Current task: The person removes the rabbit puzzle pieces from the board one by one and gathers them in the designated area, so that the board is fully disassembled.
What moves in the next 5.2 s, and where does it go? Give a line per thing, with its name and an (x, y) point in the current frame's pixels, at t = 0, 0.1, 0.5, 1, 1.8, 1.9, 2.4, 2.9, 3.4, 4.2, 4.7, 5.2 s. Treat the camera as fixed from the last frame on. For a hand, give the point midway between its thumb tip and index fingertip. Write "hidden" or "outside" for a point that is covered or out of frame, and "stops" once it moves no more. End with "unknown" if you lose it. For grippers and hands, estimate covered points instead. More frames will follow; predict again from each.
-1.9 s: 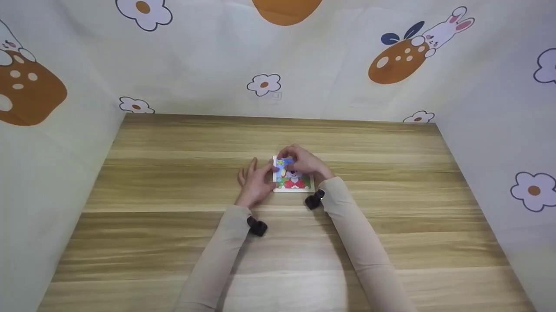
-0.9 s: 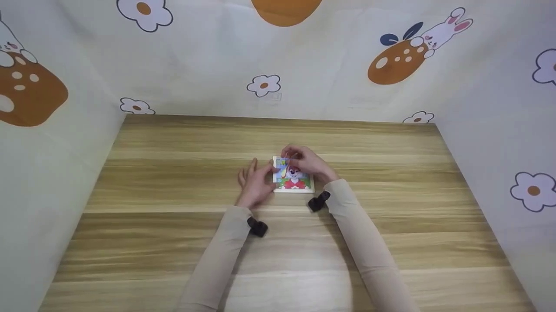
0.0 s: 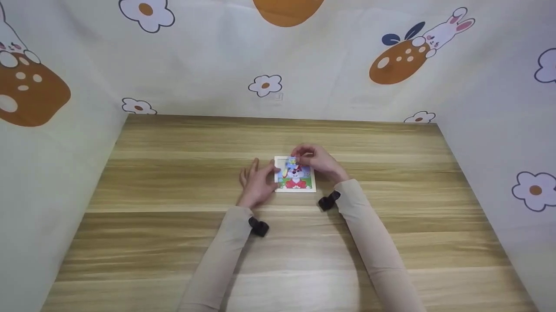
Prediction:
blue puzzle corner piece with green patch: (291, 163) (294, 163) (307, 164) (327, 163) (332, 163) (332, 163) (331, 162) (332, 162) (331, 164) (331, 164) hidden hidden
right hand: (292, 162) (295, 163) (308, 161) (326, 161) (330, 159) (330, 160) (328, 159) (329, 159) (329, 156) (314, 158) (301, 161) (290, 165)

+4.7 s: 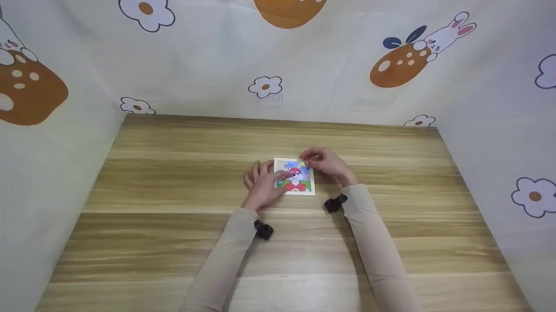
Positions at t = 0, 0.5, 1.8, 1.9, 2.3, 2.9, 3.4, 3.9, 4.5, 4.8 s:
blue and red puzzle edge piece: (293, 166) (291, 166) (293, 165) (293, 165) (292, 165) (292, 165) (292, 163) (298, 164) (311, 164) (322, 163)
right hand: (300, 163) (290, 167) (288, 169) (288, 167) (291, 164) (291, 163) (291, 160) (297, 161) (310, 161) (321, 160)

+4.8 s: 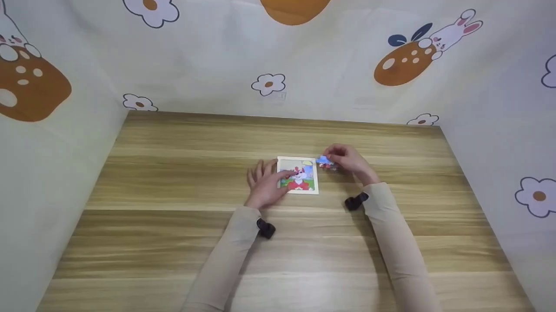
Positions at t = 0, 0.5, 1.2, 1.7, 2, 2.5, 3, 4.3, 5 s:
blue and red puzzle edge piece: (325, 161) (338, 162) (346, 162) (346, 163) (347, 162) (346, 162) (346, 163) hidden (347, 161)
right hand: (323, 159) (337, 159) (346, 160) (346, 161) (345, 160) (345, 160) (345, 160) (312, 163) (298, 167)

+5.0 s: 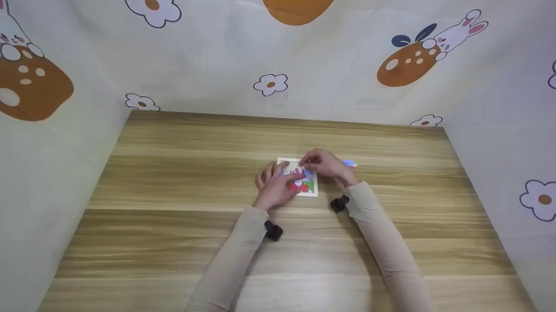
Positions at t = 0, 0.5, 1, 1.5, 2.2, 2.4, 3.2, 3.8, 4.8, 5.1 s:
blue puzzle corner piece with yellow sun: (309, 167) (309, 168) (309, 168) (310, 167) (319, 165) (323, 165) (347, 164) (362, 164) stops
right hand: (300, 168) (303, 169) (302, 169) (305, 163) (316, 161) (320, 162) (344, 160) (358, 160) (360, 164) (362, 166)

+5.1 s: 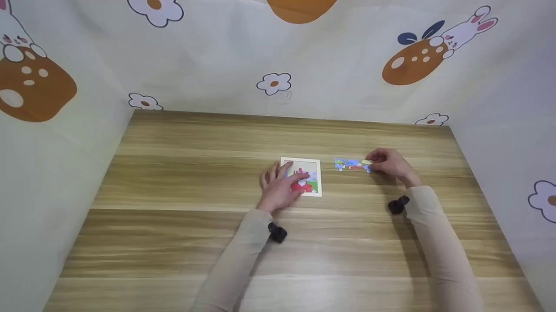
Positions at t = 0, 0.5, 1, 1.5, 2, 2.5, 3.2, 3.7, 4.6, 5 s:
pale blue and white puzzle edge piece: (313, 177) (313, 177) (313, 177) (313, 177) (313, 177) (310, 176) (310, 176) (309, 174) (315, 174) (332, 174)
right hand: (366, 166) (365, 166) (362, 164) (345, 166) (321, 173) (308, 180) (309, 179) (307, 174) (316, 173) (332, 171)

